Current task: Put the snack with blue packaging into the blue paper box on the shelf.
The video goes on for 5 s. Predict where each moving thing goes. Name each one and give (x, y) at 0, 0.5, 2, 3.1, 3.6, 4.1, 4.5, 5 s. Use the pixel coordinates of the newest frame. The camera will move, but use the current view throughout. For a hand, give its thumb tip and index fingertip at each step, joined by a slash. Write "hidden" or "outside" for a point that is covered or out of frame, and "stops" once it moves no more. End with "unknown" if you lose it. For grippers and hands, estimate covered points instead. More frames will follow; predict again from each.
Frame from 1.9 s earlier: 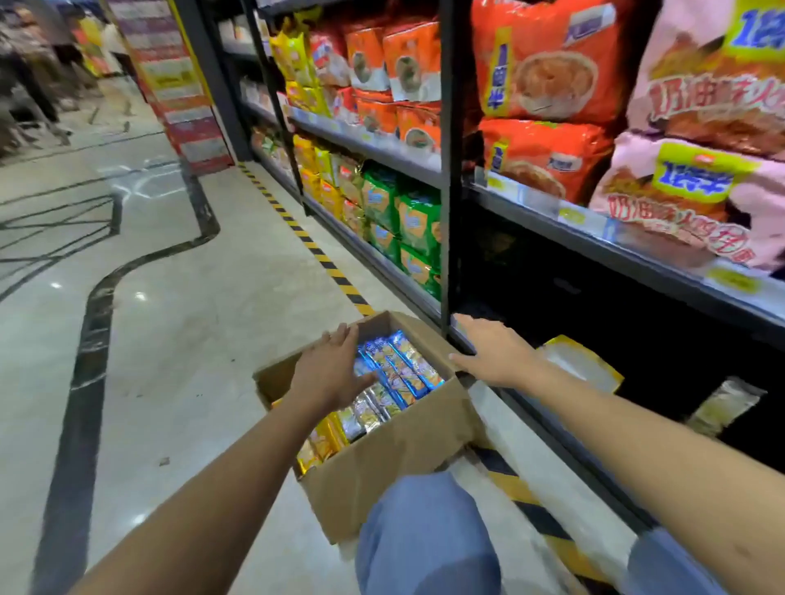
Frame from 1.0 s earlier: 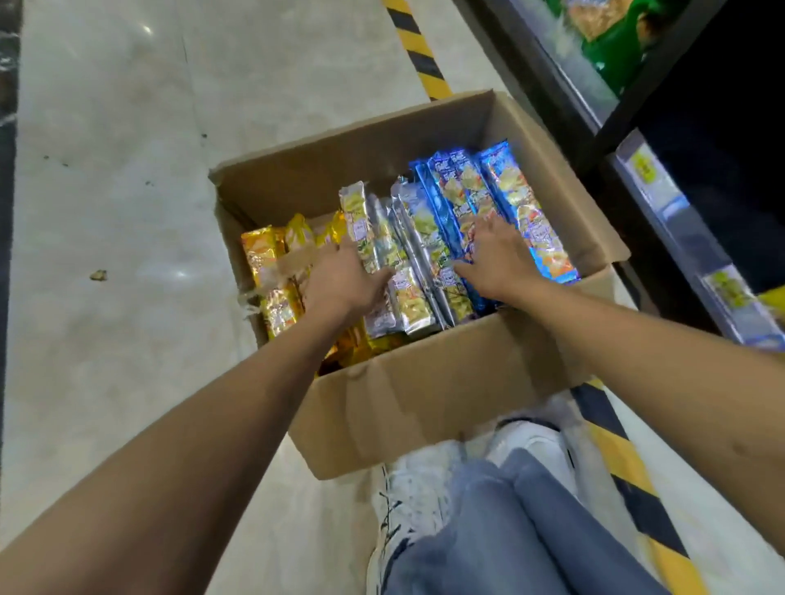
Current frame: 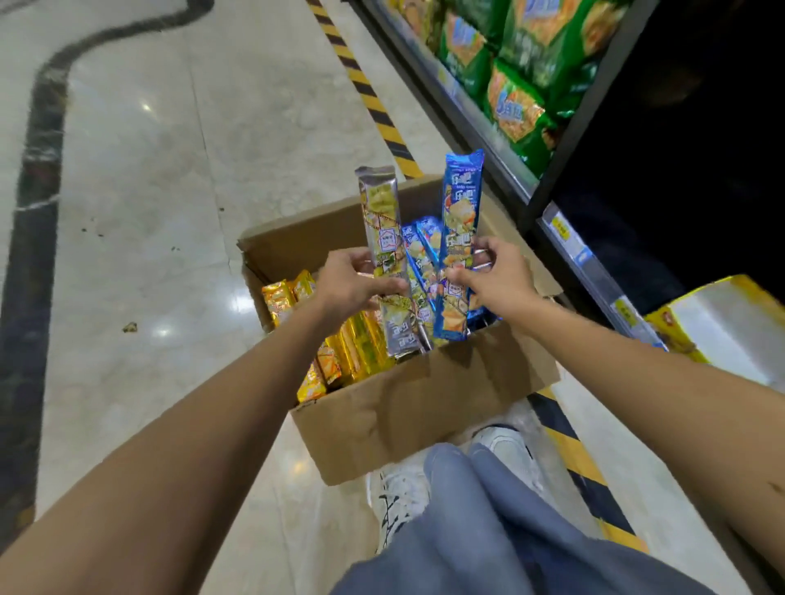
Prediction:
silver snack pack: (389, 260) (619, 256) outside outside outside outside outside outside
blue snack pack: (459, 243) (723, 242) outside outside outside outside outside outside
left hand: (409, 290)/(391, 275) (630, 328)/(627, 273) outside outside outside outside outside outside
right hand: (443, 275)/(462, 253) (736, 311)/outside outside outside outside outside outside outside

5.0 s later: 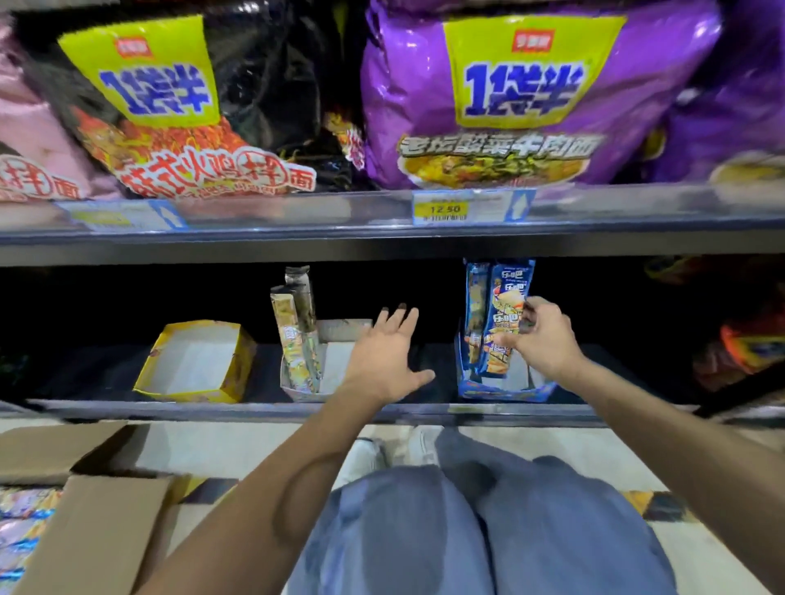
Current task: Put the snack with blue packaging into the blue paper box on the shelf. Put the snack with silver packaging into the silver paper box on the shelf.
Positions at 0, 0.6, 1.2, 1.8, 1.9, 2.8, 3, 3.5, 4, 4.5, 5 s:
blue snack pack: (504, 319) (480, 324) (475, 328) (476, 327) (476, 327) hidden hidden hidden hidden hidden hidden
left hand: (434, 368)/(413, 300) (451, 371)/(427, 319) (468, 374)/(438, 327) (448, 353)/(422, 304) (438, 348)/(410, 299) outside unknown
right hand: (490, 339)/(511, 323) (474, 339)/(494, 347) (481, 343)/(486, 334) (484, 331)/(498, 317) (483, 331)/(498, 308) outside outside outside outside outside outside

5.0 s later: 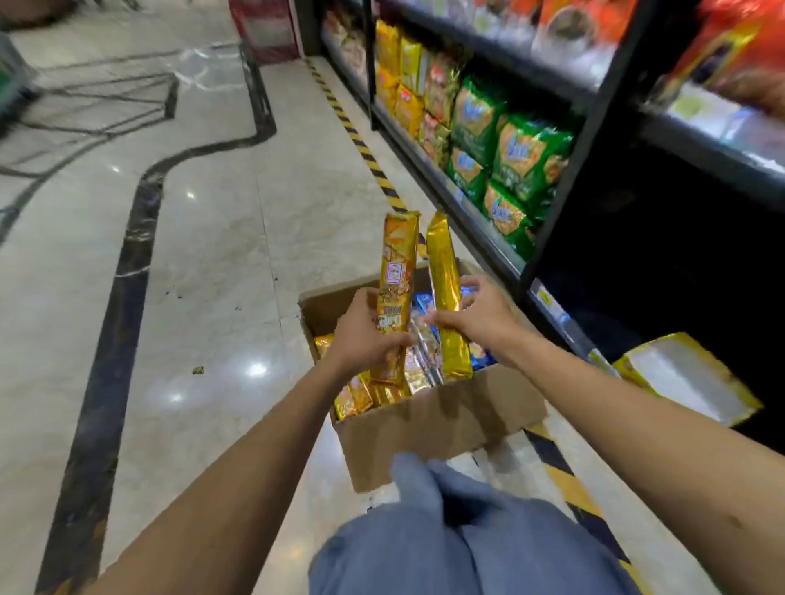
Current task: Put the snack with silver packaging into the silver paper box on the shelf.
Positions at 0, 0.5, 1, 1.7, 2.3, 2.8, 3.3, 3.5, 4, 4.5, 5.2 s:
yellow snack pack: (395, 292) (642, 339) (744, 356) (698, 321) (698, 323) (697, 322) (696, 322) (693, 332) stops
yellow snack pack: (448, 294) (758, 370) outside (717, 350) (724, 345) (726, 344) (725, 343) (715, 358) stops
left hand: (419, 337)/(387, 301) (668, 348)/(648, 351) (750, 389)/(733, 378) (697, 348)/(680, 335) (677, 351)/(674, 331) (669, 352)/(677, 337) (668, 355)/(669, 328) (661, 348)/(658, 309) (531, 340)/(510, 294) (476, 342)/(453, 322) (472, 345)/(463, 342)
right hand: (417, 317)/(447, 287) (719, 335)/(744, 362) outside (699, 353)/(713, 373) (687, 354)/(705, 375) (692, 354)/(712, 363) (689, 355)/(716, 373) (707, 360)/(763, 363) (594, 341)/(616, 326) (491, 340)/(497, 330) (483, 336)/(495, 322)

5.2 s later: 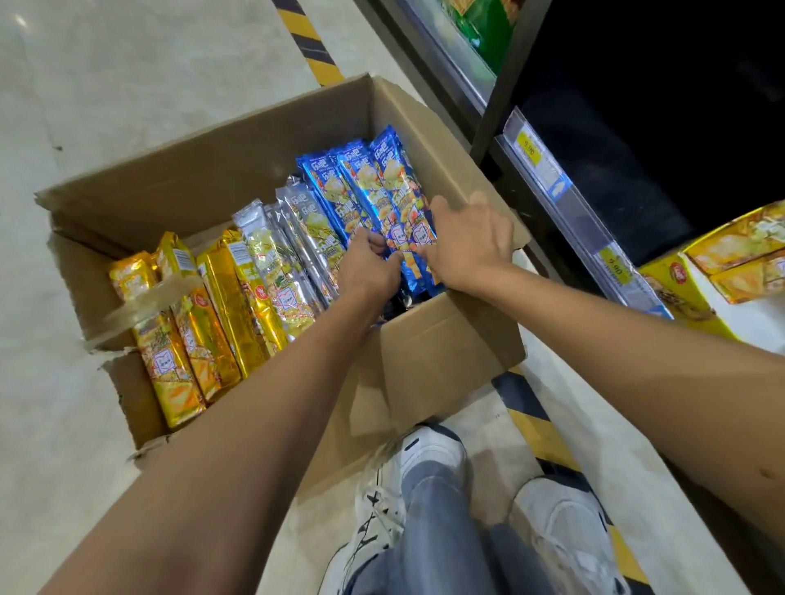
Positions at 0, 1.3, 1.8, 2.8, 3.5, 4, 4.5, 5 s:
blue snack pack: (374, 202) outside hidden outside outside outside outside outside
blue snack pack: (407, 202) outside hidden outside outside outside outside outside
left hand: (402, 249)/(385, 246) outside unknown
right hand: (416, 235)/(438, 206) outside unknown

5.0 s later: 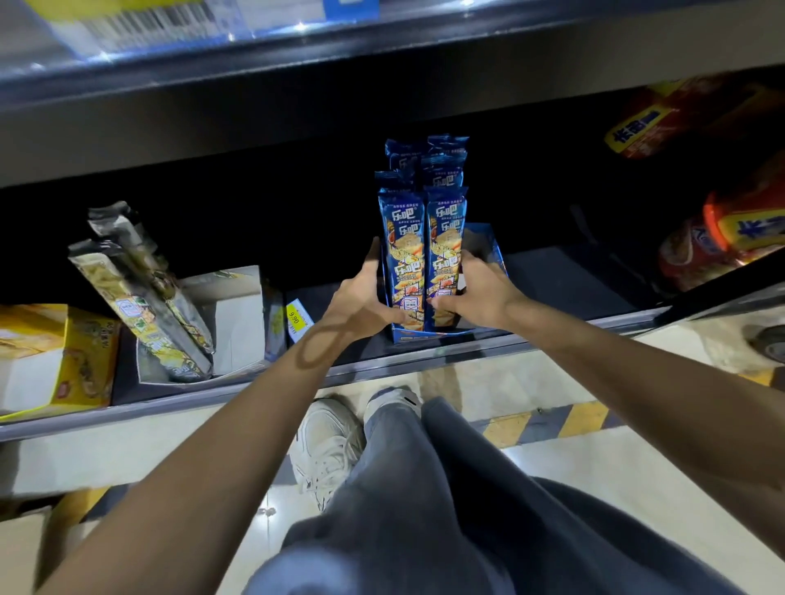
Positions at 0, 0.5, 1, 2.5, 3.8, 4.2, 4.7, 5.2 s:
blue snack pack: (406, 260) (415, 227) stops
blue snack pack: hidden hidden hidden outside outside hidden hidden (166, 469)
blue snack pack: hidden hidden hidden outside outside hidden hidden (377, 376)
left hand: (413, 315)/(383, 257) (325, 319)/(267, 236) outside outside outside unknown
right hand: (431, 300)/(444, 271) (361, 318)/(384, 253) outside outside outside unknown

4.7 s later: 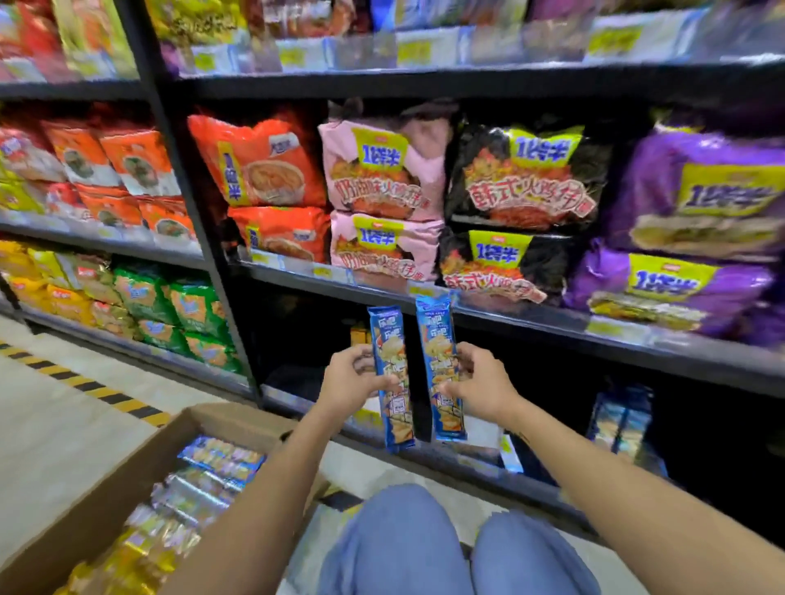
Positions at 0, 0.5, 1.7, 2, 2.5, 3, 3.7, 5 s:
blue snack pack: (392, 377) (566, 421) (608, 430) (609, 437) (606, 438) (616, 438) (619, 438) hidden
blue snack pack: (440, 366) (624, 436) (681, 443) (670, 438) (653, 446) (652, 438) (664, 433) hidden
left hand: (395, 381)/(387, 361) (565, 432)/(565, 404) (609, 438)/(604, 425) (611, 444)/(605, 434) (613, 447)/(598, 431) (621, 446)/(610, 430) (617, 449)/(598, 415) (174, 458)/(113, 419)
right hand: (436, 389)/(441, 364) (626, 460)/(630, 430) (671, 454)/(690, 439) (664, 446)/(688, 441) (654, 454)/(663, 444) (653, 450)/(657, 446) (665, 456)/(676, 442) (239, 424)/(236, 366)

